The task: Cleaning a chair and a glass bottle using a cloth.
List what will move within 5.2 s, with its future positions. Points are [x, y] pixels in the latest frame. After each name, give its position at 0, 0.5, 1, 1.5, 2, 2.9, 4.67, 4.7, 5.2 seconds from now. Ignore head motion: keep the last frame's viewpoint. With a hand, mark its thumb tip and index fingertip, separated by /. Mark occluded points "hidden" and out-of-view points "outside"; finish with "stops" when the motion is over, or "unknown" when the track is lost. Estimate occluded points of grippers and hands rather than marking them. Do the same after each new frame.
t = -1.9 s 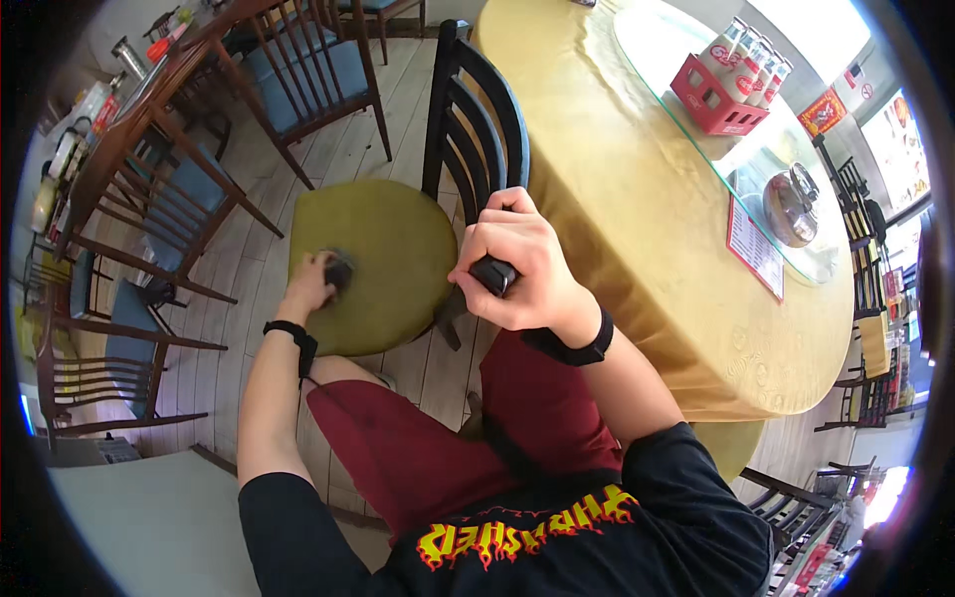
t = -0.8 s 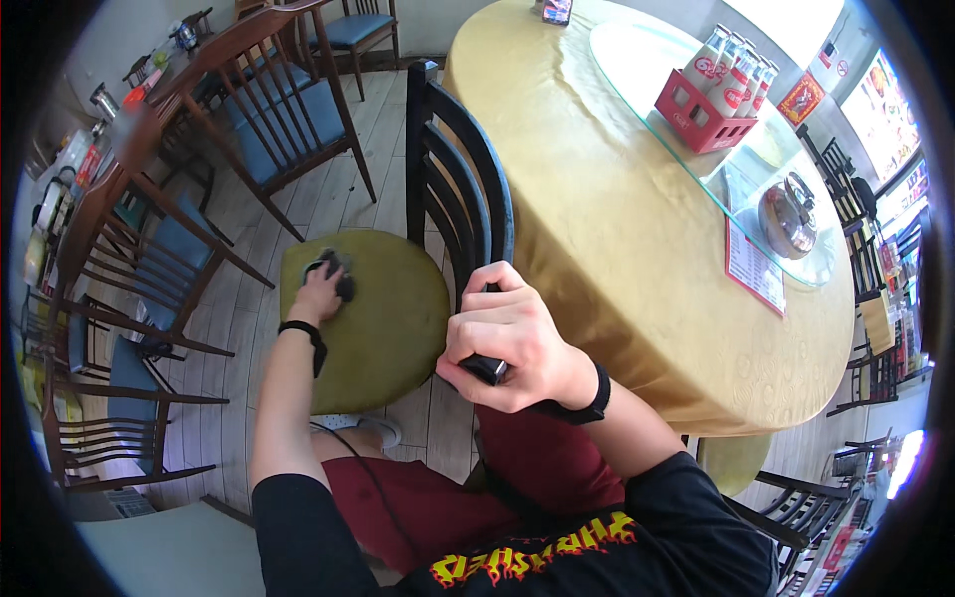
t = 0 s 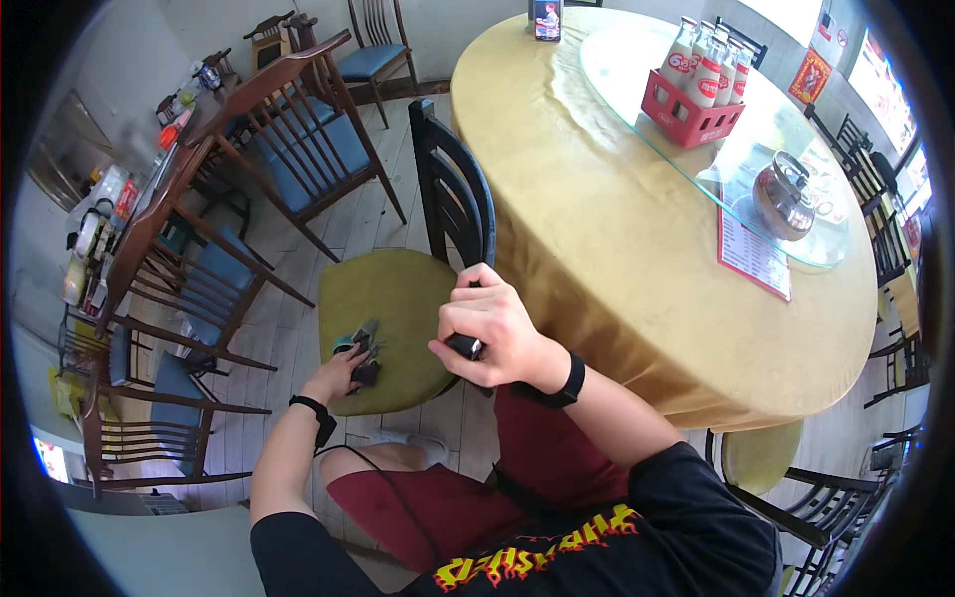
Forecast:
dark gray cloth: [363, 358] [369, 359] [349, 414] [301, 575] [277, 566] [236, 450] [202, 363] [203, 359] [292, 178]
black chair with green seat: [418, 310] [371, 259] [351, 282] [358, 298] [310, 254] [369, 216] [376, 167] [379, 162] [398, 87]
left hand: [359, 389]/[368, 352] [372, 394]/[378, 362] [340, 429]/[347, 395] [302, 581]/[297, 570] [277, 570]/[277, 560] [231, 460]/[235, 448] [198, 365]/[208, 358] [199, 360]/[208, 353] [287, 174]/[297, 173]
right hand: [440, 347]/[457, 344] [461, 353]/[460, 353] [502, 291]/[534, 235] [492, 299]/[500, 311] [438, 161]/[454, 125] [491, 202]/[507, 189] [408, 246]/[447, 239] [410, 241]/[448, 235] [415, 153]/[449, 145]

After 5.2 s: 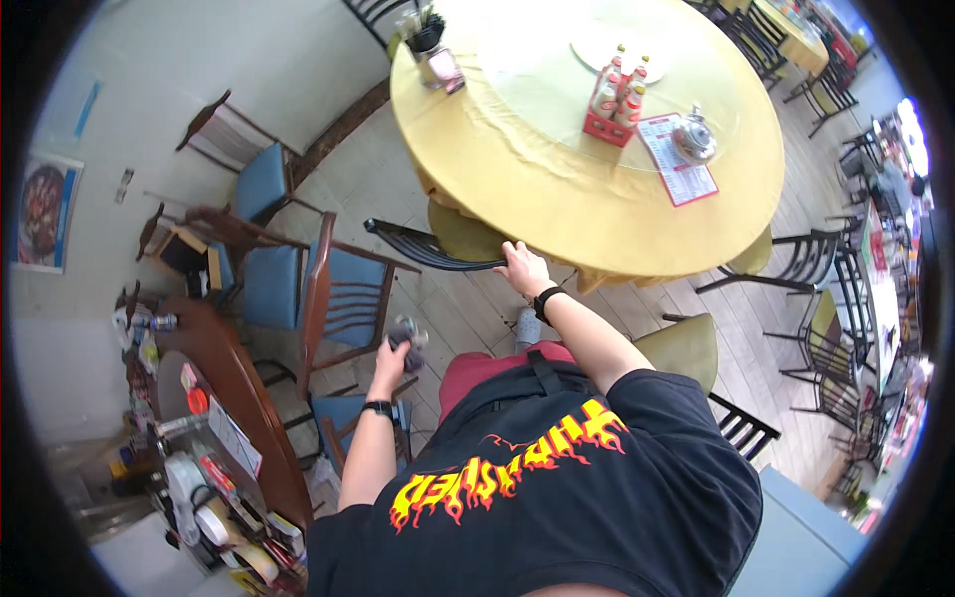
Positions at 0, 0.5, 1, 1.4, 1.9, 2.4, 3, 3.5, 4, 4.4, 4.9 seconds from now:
dark gray cloth: [409, 340] [432, 262] [436, 225] [455, 265] [413, 245] [535, 183] [591, 242] [593, 241] [595, 246] [594, 251] [577, 266]
black chair with green seat: [455, 243] [470, 239] [466, 224] [462, 215] stops
red-bordered menu: [676, 160] [676, 160] [676, 160] [676, 160] [676, 160] [676, 160] [676, 160] [676, 160] [672, 162] [678, 175] [644, 228]
left hand: [407, 342]/[402, 333] [424, 246]/[431, 254] [429, 218]/[436, 217] [455, 261]/[452, 261] [406, 233]/[409, 237] [528, 171]/[535, 172] [597, 241]/[588, 230] [602, 240]/[582, 230] [616, 272]/[585, 248] [597, 273]/[578, 251] [583, 278]/[558, 274]
right hand: [497, 271]/[509, 250] [512, 278]/[516, 263] [611, 359]/[613, 362] [588, 398]/[587, 398] [616, 361]/[614, 361] [674, 330]/[671, 331] [707, 298]/[702, 298] [710, 210]/[715, 208] [694, 203]/[714, 196] [694, 217]/[693, 215] [684, 243]/[673, 236]

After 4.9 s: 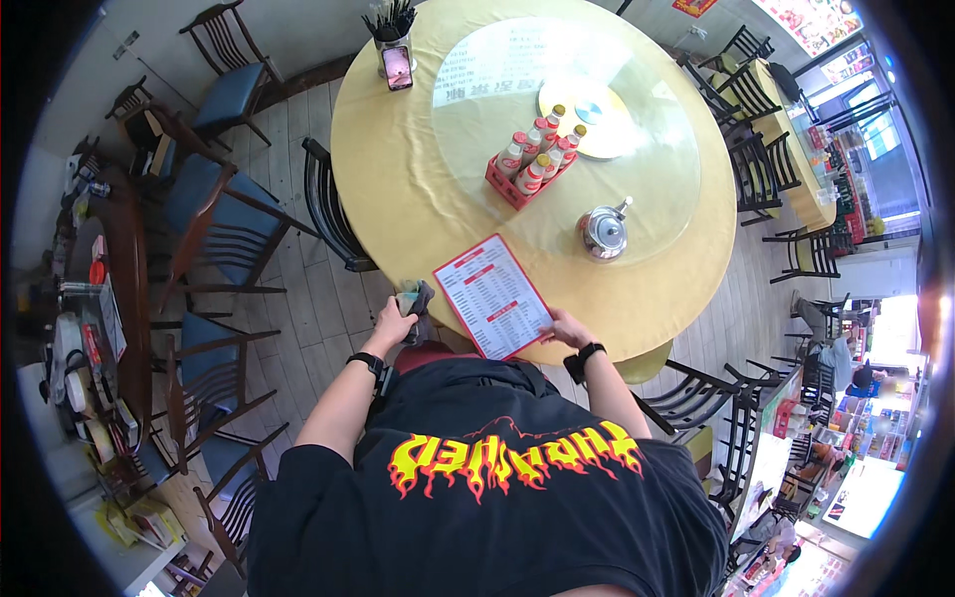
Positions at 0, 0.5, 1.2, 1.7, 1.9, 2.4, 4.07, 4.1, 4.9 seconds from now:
dark gray cloth: [416, 301] [426, 279] [452, 266] [463, 238] [476, 230] [483, 248] [435, 224] [422, 218] [424, 212]
red-bordered menu: [495, 297] [448, 281] [465, 281] [465, 255] [458, 245] [466, 244] [485, 232] [488, 234] [497, 246]
left hand: [415, 315]/[397, 301] [427, 291]/[408, 270] [450, 280]/[445, 256] [470, 245]/[454, 211] [477, 243]/[471, 211] [484, 266]/[477, 229] [431, 244]/[428, 209] [421, 235]/[415, 201] [426, 230]/[417, 194]
right hand: [539, 328]/[534, 316] [483, 302]/[479, 295] [503, 292]/[492, 285] [512, 276]/[500, 270] [511, 267]/[500, 263] [515, 275]/[505, 268] [546, 271]/[533, 264] [548, 273]/[535, 266] [552, 287]/[541, 281]

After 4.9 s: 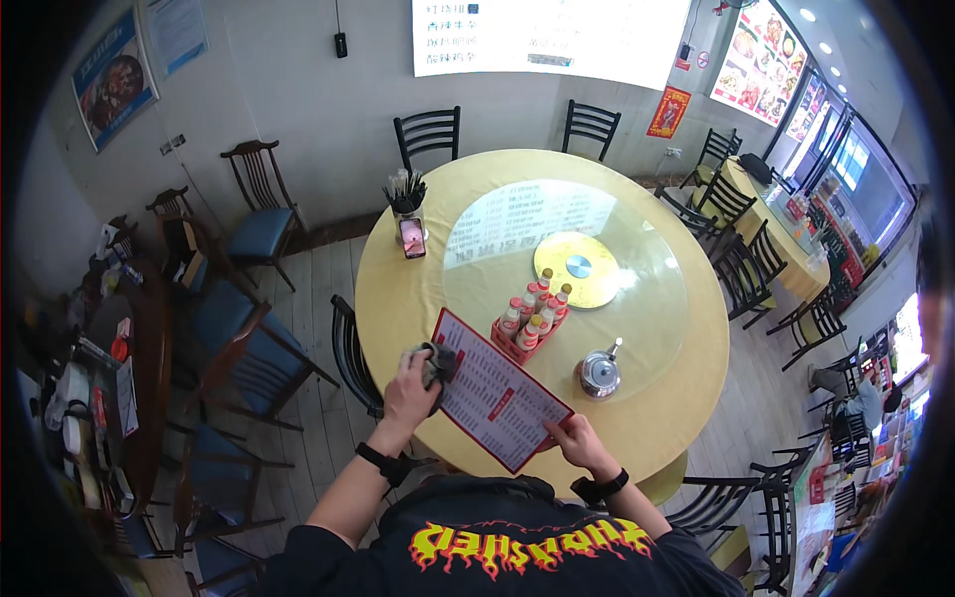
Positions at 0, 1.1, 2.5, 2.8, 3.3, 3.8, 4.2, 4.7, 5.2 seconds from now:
dark gray cloth: [437, 367] [472, 382] [468, 456] [474, 460] [444, 377] [439, 363] [501, 399] [499, 405] [476, 390]
red-bordered menu: [497, 393] [484, 407] [506, 444] [518, 457] [491, 414] [495, 411] [492, 404] [492, 409] [485, 409]
left hand: [439, 382]/[431, 353] [477, 400]/[474, 373] [475, 465]/[475, 451] [477, 470]/[478, 456] [451, 391]/[444, 367] [441, 369]/[435, 347] [493, 416]/[490, 388] [492, 421]/[490, 394] [479, 403]/[469, 380]
right hand: [547, 423]/[538, 420] [529, 428]/[521, 425] [532, 429]/[520, 416] [543, 435]/[542, 429] [532, 431]/[528, 414] [538, 423]/[533, 409] [529, 424]/[526, 409] [527, 429]/[526, 410] [521, 427]/[518, 406]

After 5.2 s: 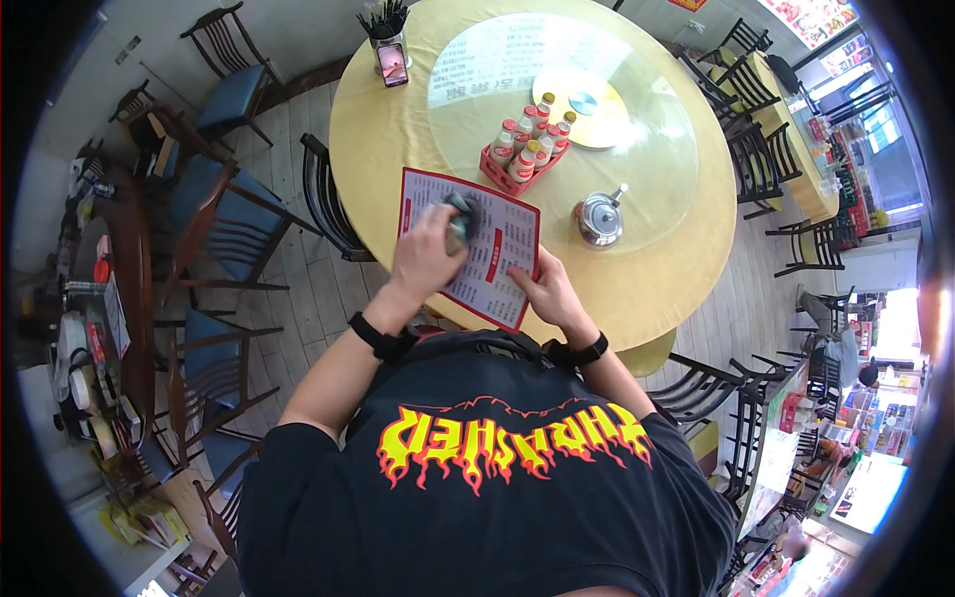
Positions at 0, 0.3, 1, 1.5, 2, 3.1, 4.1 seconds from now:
dark gray cloth: [458, 222] [444, 212] [418, 205] [463, 229] [481, 247] [451, 219] [450, 268]
red-bordered menu: [469, 246] [479, 249] [481, 253] [494, 229] [496, 219] [496, 271] [517, 203]
left hand: [461, 239]/[450, 211] [442, 229]/[435, 199] [420, 216]/[413, 190] [455, 250]/[456, 220] [469, 267]/[476, 238] [455, 245]/[453, 199] [457, 229]/[462, 236]
right hand: [510, 269]/[507, 244] [523, 272]/[519, 247] [530, 276]/[525, 255] [536, 260]/[537, 244] [538, 257]/[537, 240] [539, 282]/[530, 254] [542, 266]/[535, 256]

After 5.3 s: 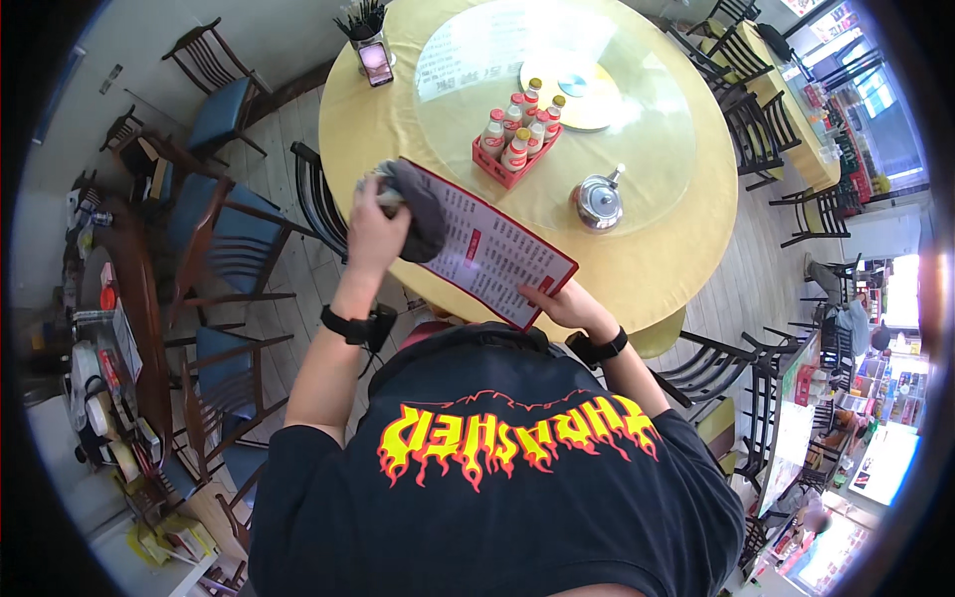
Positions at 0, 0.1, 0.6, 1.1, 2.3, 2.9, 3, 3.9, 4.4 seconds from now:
dark gray cloth: [413, 209] [453, 224] [443, 223] [482, 246] [450, 231] [439, 229] [404, 212] [427, 227] [378, 199]
red-bordered menu: [480, 246] [484, 234] [479, 237] [471, 204] [485, 208] [482, 206] [486, 213] [486, 226] [470, 242]
left hand: [408, 202]/[391, 175] [458, 235]/[439, 195] [455, 233]/[428, 199] [484, 249]/[467, 218] [458, 241]/[440, 214] [443, 235]/[425, 208] [409, 214]/[389, 194] [430, 236]/[416, 211] [386, 198]/[369, 177]
right hand: [523, 292]/[513, 272] [520, 285]/[510, 263] [512, 284]/[505, 269] [516, 261]/[511, 247] [520, 271]/[514, 247] [515, 265]/[509, 238] [521, 267]/[515, 246] [519, 278]/[511, 251] [519, 284]/[510, 268]

